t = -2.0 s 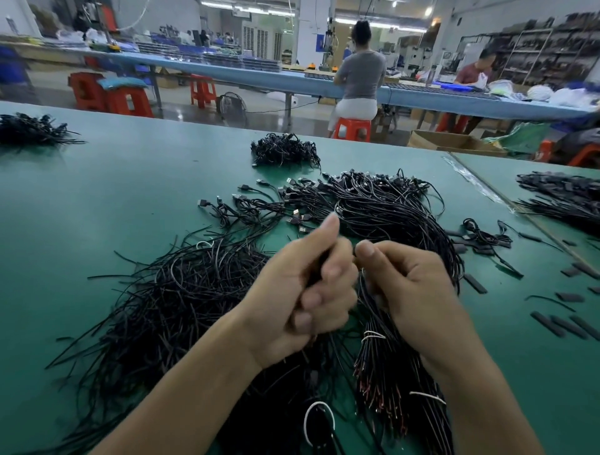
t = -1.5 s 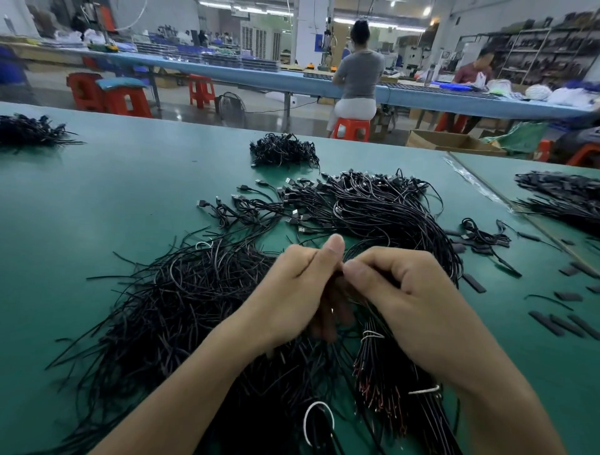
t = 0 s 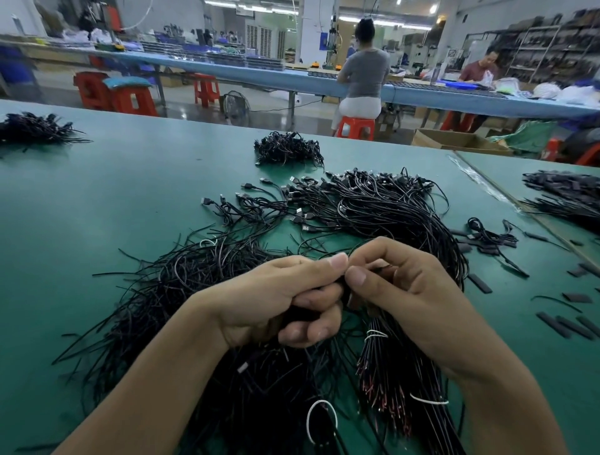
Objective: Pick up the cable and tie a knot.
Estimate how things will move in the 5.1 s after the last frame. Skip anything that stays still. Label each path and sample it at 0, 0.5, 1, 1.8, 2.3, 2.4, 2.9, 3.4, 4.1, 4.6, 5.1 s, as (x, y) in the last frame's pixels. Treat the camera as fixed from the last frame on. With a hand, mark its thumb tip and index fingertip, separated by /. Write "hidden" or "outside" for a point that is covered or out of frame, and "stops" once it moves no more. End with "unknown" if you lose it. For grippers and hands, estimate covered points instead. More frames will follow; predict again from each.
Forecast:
black USB cable: (305, 310) (329, 296) (284, 231) (292, 229) (327, 266) (326, 263) (310, 240) (319, 287) (326, 293) (344, 238) (345, 253)
thin black twist tie: hidden hidden hidden hidden (295, 236) (281, 237) (272, 241) hidden hidden hidden (369, 239)
left hand: (346, 255)/(304, 301) (351, 240)/(387, 293) (272, 199)/(293, 256) (280, 202)/(301, 247) (328, 250)/(353, 252) (323, 242)/(355, 233) (292, 196)/(334, 250) (341, 219)/(316, 292) (352, 333)/(347, 324) (353, 247)/(363, 223) (327, 244)/(357, 238)
right hand: (346, 273)/(343, 279) (337, 254)/(341, 257) (311, 320)/(317, 322) (316, 324)/(324, 331) (340, 250)/(337, 245) (332, 262)/(324, 256) (318, 260)/(315, 272) (327, 264)/(321, 275) (325, 274)/(323, 281) (364, 231)/(351, 238) (357, 236)/(345, 259)

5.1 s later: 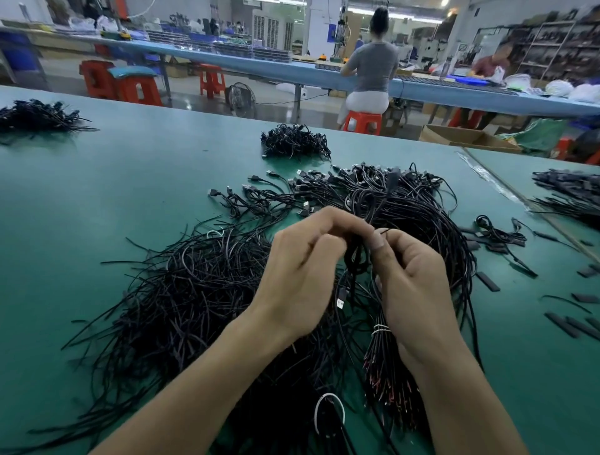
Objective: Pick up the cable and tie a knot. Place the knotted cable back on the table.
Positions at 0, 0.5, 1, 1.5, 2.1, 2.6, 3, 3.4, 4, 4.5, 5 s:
black USB cable: (358, 246) (364, 259) (362, 231) (367, 242) (351, 235) (312, 219) (265, 201) hidden hidden hidden hidden
black USB cable: hidden hidden hidden hidden hidden hidden (348, 291) (341, 281) (308, 232) (322, 264) (345, 225)
left hand: (339, 236)/(371, 231) (341, 252)/(377, 239) (346, 224)/(380, 249) (331, 203)/(378, 236) (334, 211)/(380, 266) (319, 227)/(317, 205) (274, 210)/(274, 184) (297, 271)/(342, 258) (261, 175)/(237, 207) (321, 252)/(304, 257) (344, 244)/(301, 271)
right hand: (370, 228)/(357, 252) (379, 225)/(370, 251) (373, 227)/(361, 236) (370, 236)/(362, 244) (364, 239)/(357, 243) (375, 240)/(367, 248) (353, 281)/(356, 297) (329, 293)/(325, 304) (424, 289)/(420, 285) (338, 249)/(328, 224) (419, 229)/(409, 238)

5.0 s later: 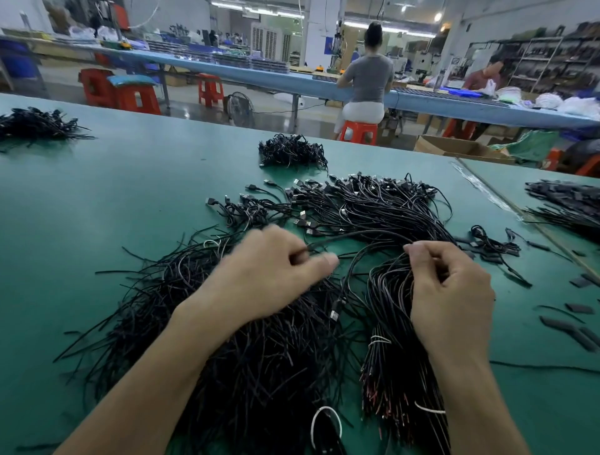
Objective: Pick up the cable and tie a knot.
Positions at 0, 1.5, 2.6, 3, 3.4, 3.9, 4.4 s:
black USB cable: (342, 236) (328, 297) (340, 300) (337, 304) (334, 285) (297, 242) (302, 248)
left hand: (340, 256)/(298, 282) (352, 249)/(351, 317) (353, 256)/(307, 303) (366, 248)/(345, 301) (340, 238)/(348, 303) (296, 208)/(310, 261) (292, 212)/(313, 270)
right hand: (414, 241)/(404, 250) (344, 268)/(353, 277) (353, 287)/(355, 284) (347, 271)/(357, 273) (344, 261)/(353, 262) (326, 329)/(338, 330) (361, 270)/(361, 282)

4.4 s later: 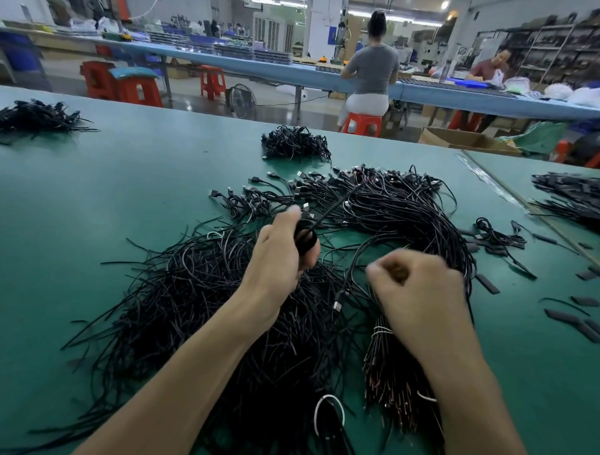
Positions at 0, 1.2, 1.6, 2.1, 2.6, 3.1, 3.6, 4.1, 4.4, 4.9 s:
black USB cable: (306, 238) (304, 336) (329, 284) (294, 352) (335, 309) (352, 263) (341, 241) (379, 257) (363, 241) (361, 293)
thin black twist tie: hidden (316, 273) (337, 267) (347, 261) (357, 254) (367, 247) (351, 247) hidden hidden hidden
left hand: (295, 202)/(316, 260) (340, 252)/(325, 282) (357, 231)/(338, 284) (356, 344)/(347, 330) (360, 343)/(356, 326) (369, 268)/(384, 251) (325, 236)/(357, 235) (375, 264)/(386, 271) (327, 224)/(376, 251) (377, 260)/(388, 247)
right hand: (364, 261)/(364, 272) (324, 270)/(325, 283) (339, 277)/(338, 285) (325, 293)/(326, 301) (330, 292)/(327, 284) (371, 242)/(377, 236) (344, 254)/(358, 255) (385, 237)/(402, 246) (362, 244)/(387, 248) (359, 252)/(385, 259)

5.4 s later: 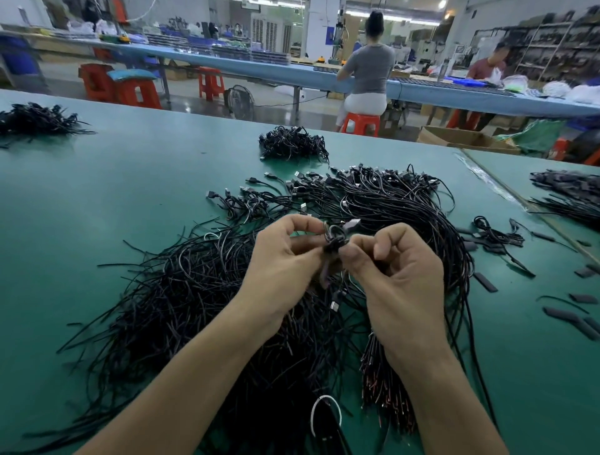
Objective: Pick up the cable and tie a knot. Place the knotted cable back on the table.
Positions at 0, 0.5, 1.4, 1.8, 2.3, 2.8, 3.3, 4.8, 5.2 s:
black USB cable: (334, 244) (350, 235) hidden hidden hidden hidden hidden hidden hidden
black USB cable: hidden hidden hidden hidden (337, 287) (352, 285) (350, 285) (325, 253) (334, 233)
thin black twist tie: (345, 242) (357, 245) hidden hidden hidden hidden hidden hidden hidden
left hand: (339, 246)/(327, 233) (367, 266)/(351, 232) (281, 229)/(294, 218) (326, 257)/(338, 257) (328, 281)/(332, 276) (337, 270)/(339, 273) (337, 264)/(339, 267) (320, 278)/(344, 232) (300, 201)/(307, 216)
right hand: (339, 250)/(374, 260) (353, 249)/(391, 264) (346, 289)/(333, 265) (331, 296)/(326, 275) (355, 289)/(336, 272) (387, 286)/(388, 288) (388, 284)/(389, 294) (328, 261)/(315, 278) (383, 257)/(370, 275)

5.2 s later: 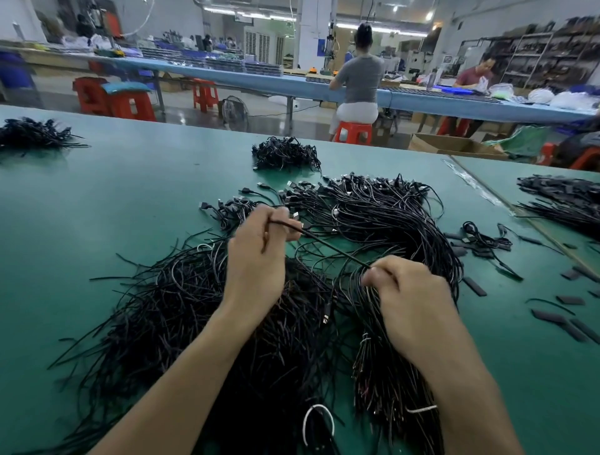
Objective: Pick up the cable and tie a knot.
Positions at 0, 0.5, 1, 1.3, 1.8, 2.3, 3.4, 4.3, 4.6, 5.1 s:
black USB cable: (323, 242) (324, 258) (330, 299) (293, 282) (319, 291) (285, 255) (307, 257) (328, 307) (329, 305) (278, 237)
left hand: (289, 212)/(296, 227) (302, 236)/(285, 266) (362, 258)/(345, 322) (284, 204)/(320, 218) (340, 244)/(316, 318) (273, 193)/(315, 196) (318, 229)/(340, 246) (348, 243)/(316, 290) (353, 254)/(375, 308) (273, 202)/(291, 249)
right hand: (371, 265)/(359, 283) (340, 275)/(330, 262) (358, 245)/(342, 263) (301, 296)/(294, 308) (326, 277)/(338, 289) (302, 298)/(291, 309) (310, 290)/(302, 302) (338, 264)/(348, 269) (337, 255)/(351, 263) (313, 324)/(319, 325)

